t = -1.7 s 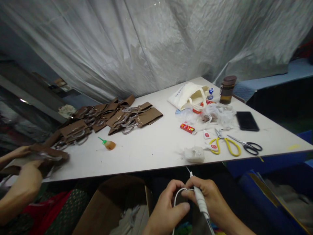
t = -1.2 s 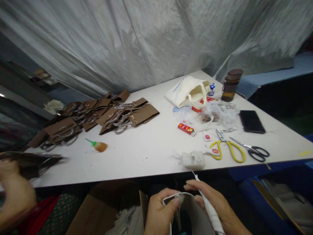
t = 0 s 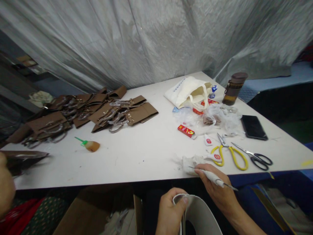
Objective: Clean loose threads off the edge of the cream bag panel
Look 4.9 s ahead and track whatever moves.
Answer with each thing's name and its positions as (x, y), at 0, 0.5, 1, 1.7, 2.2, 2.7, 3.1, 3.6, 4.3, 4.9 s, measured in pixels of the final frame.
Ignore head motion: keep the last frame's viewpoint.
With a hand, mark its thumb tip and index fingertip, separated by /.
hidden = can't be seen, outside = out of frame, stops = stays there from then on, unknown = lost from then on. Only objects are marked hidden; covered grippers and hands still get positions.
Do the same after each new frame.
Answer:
cream bag panel: (200, 215) (198, 219) (202, 225) (206, 231) (201, 222) (197, 217) (195, 219) (196, 223) (199, 227) (199, 232)
white-wrapped awl tool: (213, 178) (208, 173) (214, 179) (211, 181) (226, 192) (215, 179) (207, 176) (212, 176) (204, 180) (220, 215)
left hand: (188, 199)/(187, 200) (187, 201)/(186, 201) (191, 203)/(190, 203) (196, 208)/(195, 208) (191, 204)/(189, 206) (186, 197)/(184, 199) (184, 196)/(181, 197) (183, 197)/(181, 197) stops
right hand: (198, 171)/(196, 171) (195, 169)/(194, 170) (201, 177)/(199, 189) (198, 182)/(202, 198) (209, 186)/(203, 197) (200, 171)/(197, 172) (193, 170)/(194, 173) (200, 175)/(196, 184) (191, 180)/(190, 192) (199, 212)/(195, 211)

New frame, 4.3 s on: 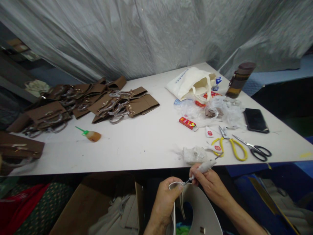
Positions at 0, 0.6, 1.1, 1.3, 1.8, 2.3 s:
cream bag panel: (198, 209) (198, 213) (203, 224) (204, 228) outside outside
white-wrapped awl tool: (205, 168) (219, 199) (227, 213) (222, 213) (216, 214) (210, 216)
left hand: (185, 185)/(183, 185) (185, 185)/(181, 185) (187, 191)/(182, 189) (189, 195)/(185, 194) (193, 204)/(189, 199) (198, 215)/(189, 200)
right hand: (192, 168)/(190, 179) (199, 195)/(194, 195) (204, 192)/(198, 192) (203, 194)/(199, 196) (198, 204)/(198, 194) (194, 205)/(196, 206)

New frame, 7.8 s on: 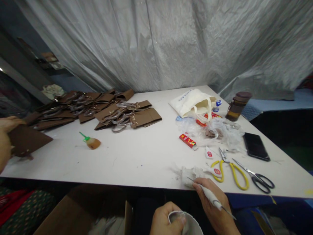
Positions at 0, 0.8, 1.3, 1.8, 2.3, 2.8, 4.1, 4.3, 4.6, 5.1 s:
cream bag panel: (191, 225) outside outside outside outside outside outside outside outside outside
white-wrapped awl tool: (210, 196) (221, 194) (215, 196) (215, 200) (222, 200) (201, 200) (204, 196) (203, 196) (199, 192) outside
left hand: (182, 221)/(182, 221) (183, 220)/(184, 220) (188, 225)/(190, 224) (191, 227)/(191, 229) (178, 212)/(177, 216) (173, 213)/(173, 216) (177, 216)/(174, 216) (178, 216)/(175, 217) (179, 216)/(175, 217) (178, 219)/(175, 220)
right hand: (196, 186)/(195, 187) (201, 189)/(199, 199) (200, 194)/(201, 211) (199, 196)/(203, 218) (201, 188)/(199, 190) (189, 188)/(189, 186) (189, 195)/(190, 212) (189, 195)/(188, 212) (186, 192)/(187, 209) (188, 230)/outside

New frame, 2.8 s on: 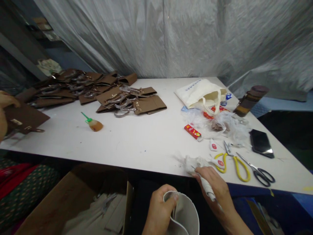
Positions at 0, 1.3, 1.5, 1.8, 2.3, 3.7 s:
cream bag panel: (183, 215) (182, 227) (183, 228) (184, 228) (183, 232) outside
white-wrapped awl tool: (207, 187) (211, 184) (211, 183) (206, 179) (221, 221) outside
left hand: (177, 195)/(175, 198) (183, 199)/(177, 198) (183, 199)/(178, 199) (184, 199)/(178, 199) (183, 201)/(178, 201) outside/(187, 217)
right hand: (195, 175)/(194, 173) (196, 182)/(195, 196) (197, 181)/(194, 196) (194, 178)/(192, 193) (195, 212)/(195, 218) outside/(200, 227)

